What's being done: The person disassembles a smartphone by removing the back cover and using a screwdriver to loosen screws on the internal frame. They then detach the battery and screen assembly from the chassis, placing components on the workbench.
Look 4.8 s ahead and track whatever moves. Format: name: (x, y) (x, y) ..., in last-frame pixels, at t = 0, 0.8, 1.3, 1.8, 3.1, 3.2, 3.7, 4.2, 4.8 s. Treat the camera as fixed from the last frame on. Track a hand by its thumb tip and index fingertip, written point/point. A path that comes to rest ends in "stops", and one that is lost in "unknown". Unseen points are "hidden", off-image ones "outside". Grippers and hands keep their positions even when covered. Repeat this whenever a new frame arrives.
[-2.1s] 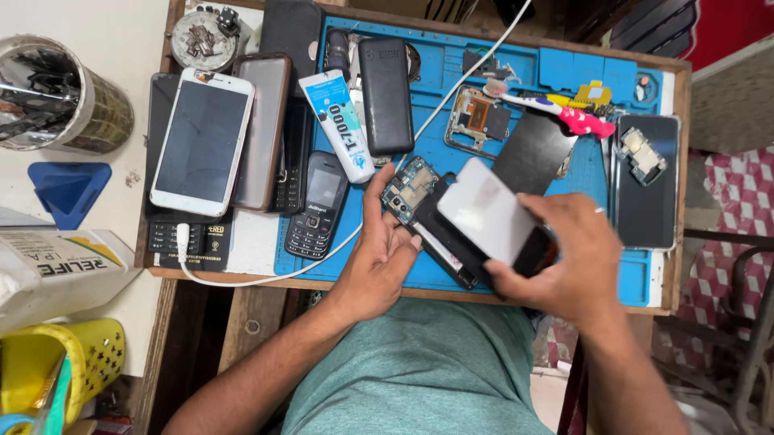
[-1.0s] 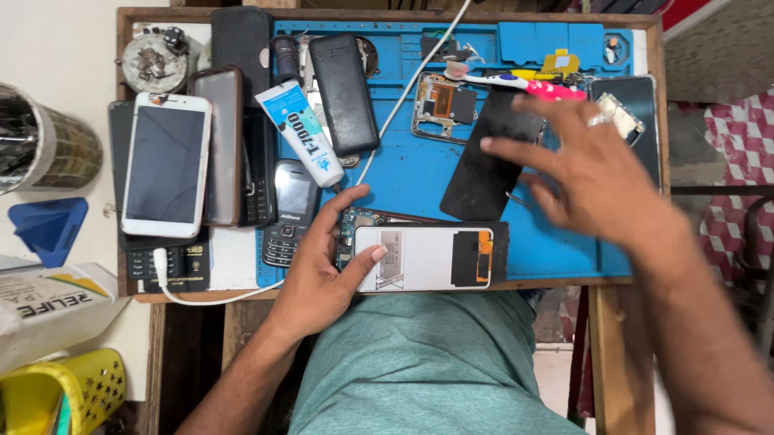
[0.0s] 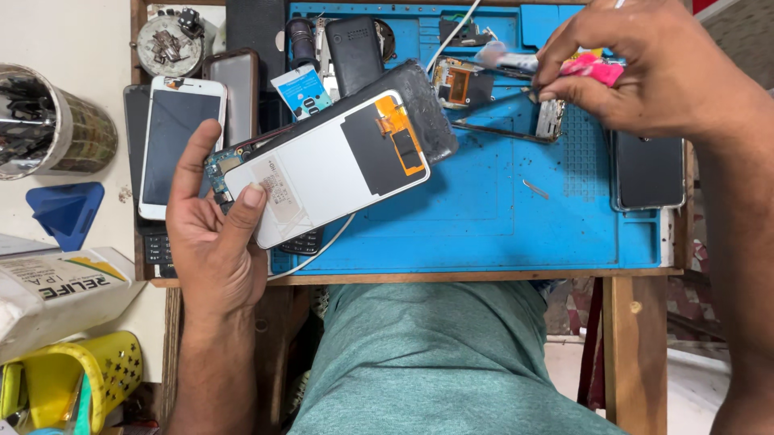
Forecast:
white-backed LCD screen with orange flex: (329, 169) (425, 238) (440, 257) (448, 250) (572, 191) (626, 162) (624, 157) (609, 138) (609, 138)
opened smartphone chassis with circuit board: (260, 155) (381, 198) (405, 215) (422, 208) (446, 228) (449, 228) (462, 225) stops
thin black display panel with notched end: (421, 109) (517, 226) (477, 216) (487, 213) (516, 251) stops
yellow and black screwdriver: (545, 64) (545, 64) (545, 64) (545, 64) (545, 64) (545, 64) (545, 64) (538, 64) (539, 38)
pink and white toothbrush: (554, 64) (538, 87) stops
left hand: (259, 188)/(213, 123) (377, 229)/(362, 160) (402, 244)/(398, 179) (416, 247)/(397, 169) (428, 262)/(389, 173) (424, 269)/(392, 176) (452, 265)/(462, 194) (443, 265)/(461, 210) (441, 268)/(463, 217)
right hand: (550, 92)/(548, 72) (522, 215)/(522, 198) (537, 203)/(545, 184) (486, 286)/(502, 222) (582, 230)/(621, 195) (613, 213)/(664, 184) (599, 206)/(659, 182) (564, 57)/(564, 50) (560, 52)/(570, 36)

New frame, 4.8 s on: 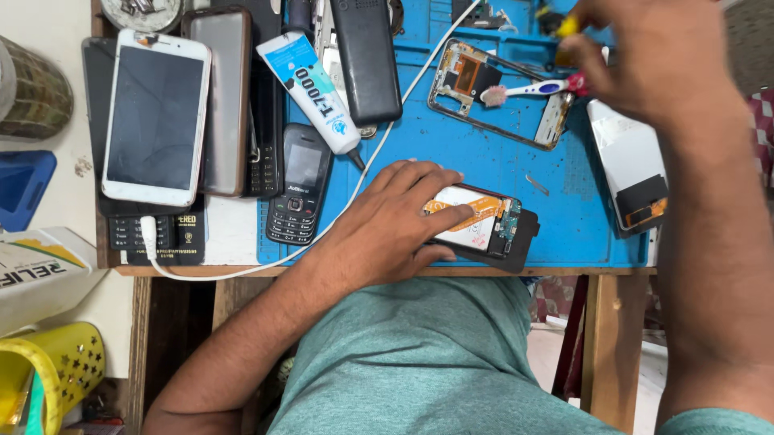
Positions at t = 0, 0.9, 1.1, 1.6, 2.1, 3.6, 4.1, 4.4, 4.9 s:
opened smartphone chassis with circuit board: (467, 219) (471, 212) (471, 212) (469, 213) (463, 220) (439, 209) stops
yellow and black screwdriver: (560, 24) (610, 138) (598, 137) (612, 149) (577, 166) (510, 188) (497, 194) (479, 207) (471, 196)
left hand: (445, 262)/(473, 211) (457, 254)/(480, 188) (458, 256)/(478, 188) (463, 226)/(465, 187) (464, 216)/(457, 205) (428, 261)/(405, 200) stops
right hand: (583, 40)/(596, 24) (566, 159)/(686, 128) (557, 159)/(674, 123) (560, 180)/(688, 150) (526, 190)/(652, 145) (484, 199)/(575, 161) (471, 204)/(557, 171) (456, 212)/(530, 199) (469, 200)/(521, 180)

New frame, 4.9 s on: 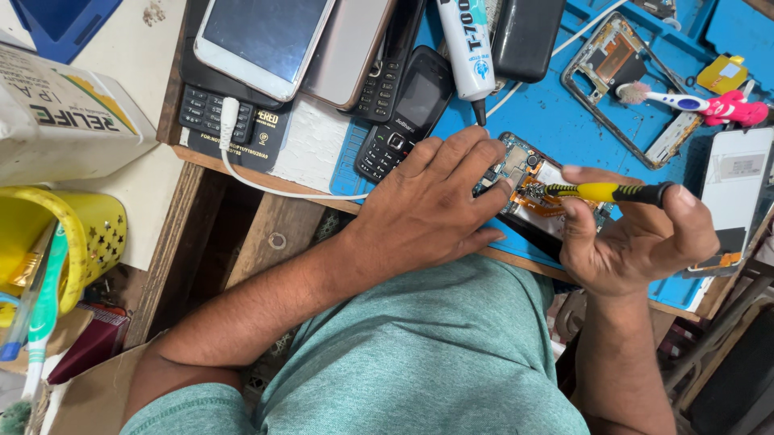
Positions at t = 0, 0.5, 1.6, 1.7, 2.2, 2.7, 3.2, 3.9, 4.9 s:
yellow and black screwdriver: (597, 192) (599, 193) (606, 181) (585, 197) (581, 199) (588, 190) (589, 185) (578, 185) (575, 191)
right hand: (573, 195)/(671, 192) (582, 205)/(680, 201) (562, 204)/(706, 189) (560, 208)/(695, 189) (570, 197)/(713, 180) (560, 192)/(699, 168) (554, 196)/(690, 165) (562, 195)/(691, 173) (560, 217)/(653, 182)

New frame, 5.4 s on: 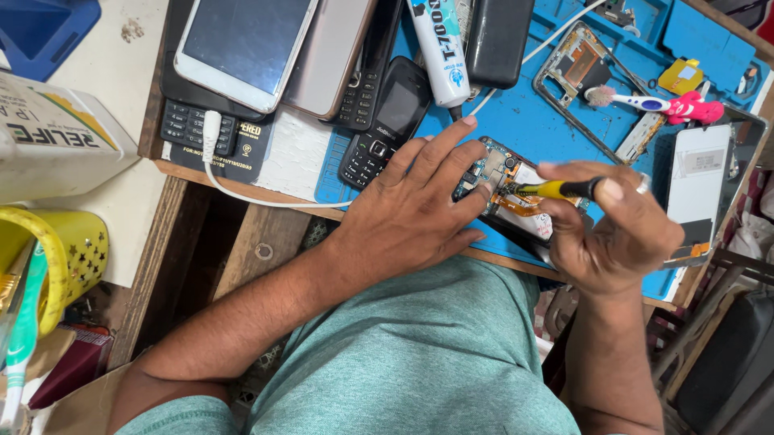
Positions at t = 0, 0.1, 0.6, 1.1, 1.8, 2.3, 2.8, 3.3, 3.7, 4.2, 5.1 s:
opened smartphone chassis with circuit board: (514, 193) (512, 191) (523, 198) (524, 198) (524, 201) (526, 200) (525, 199) (583, 159) (595, 178) (585, 178) (618, 187)
yellow and black screwdriver: (551, 188) (564, 186) (695, 208) (672, 202) (631, 220) (617, 223) (611, 201) (661, 163) (661, 176) (651, 175) (660, 254)
left hand: (483, 240)/(481, 189) (481, 240)/(479, 190) (481, 238)/(482, 180) (481, 234)/(477, 180) (475, 218)/(483, 157) (467, 221)/(494, 152) (474, 215)/(516, 152) (539, 197)/(614, 57) (582, 184)/(611, 89) (586, 169)/(599, 99) (551, 266)/(531, 104)
right hand: (538, 204)/(624, 181) (535, 201)/(629, 181) (688, 215)/(741, 193) (660, 206)/(693, 188) (611, 212)/(639, 180) (594, 219)/(620, 184) (558, 232)/(580, 196) (605, 186)/(620, 179) (633, 204)/(619, 211) (621, 204)/(613, 208) (668, 203)/(649, 191)

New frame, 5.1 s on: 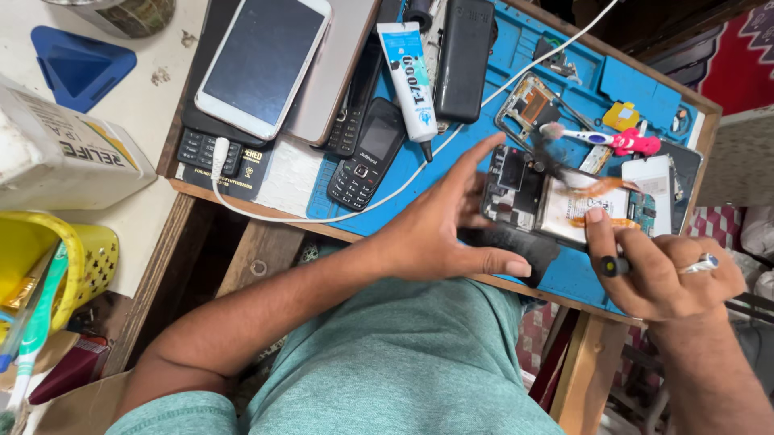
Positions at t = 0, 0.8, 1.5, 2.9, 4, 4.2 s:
opened smartphone chassis with circuit board: (568, 205) (528, 199) (498, 221) (479, 219) stops
yellow and black screwdriver: (612, 265) (597, 265) (573, 216) (534, 213) (513, 219) (514, 216)
left hand: (513, 270)/(494, 138) (490, 173)/(517, 127) (467, 246)/(480, 149) (443, 239)/(450, 179) stops
right hand: (615, 220)/(596, 209) (542, 246)/(566, 223) (509, 274)/(540, 206) (515, 212)/(583, 203) (517, 226)/(564, 216) (511, 222)/(563, 212)

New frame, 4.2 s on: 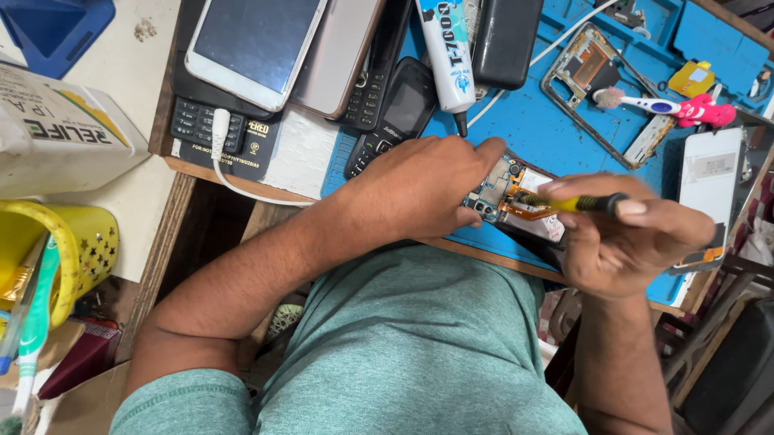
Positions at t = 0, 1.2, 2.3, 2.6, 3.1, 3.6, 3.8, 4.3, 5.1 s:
yellow and black screwdriver: (568, 203) (572, 199) (566, 202) (570, 192) (595, 192) (622, 159) (615, 156) (591, 171) (561, 166)
left hand: (473, 225)/(485, 157) (499, 197)/(493, 166) (491, 195)/(496, 162) (493, 194)/(502, 159) (491, 201)/(498, 160) (491, 203)/(502, 155) (493, 204)/(501, 156) (493, 207)/(502, 157) (468, 187)/(504, 146)
right hand: (563, 208)/(633, 202) (559, 206)/(635, 195) (575, 210)/(632, 193) (571, 214)/(637, 186) (590, 201)/(670, 192) (611, 165)/(699, 163) (601, 162)/(689, 157) (573, 176)/(667, 170) (543, 177)/(662, 128)

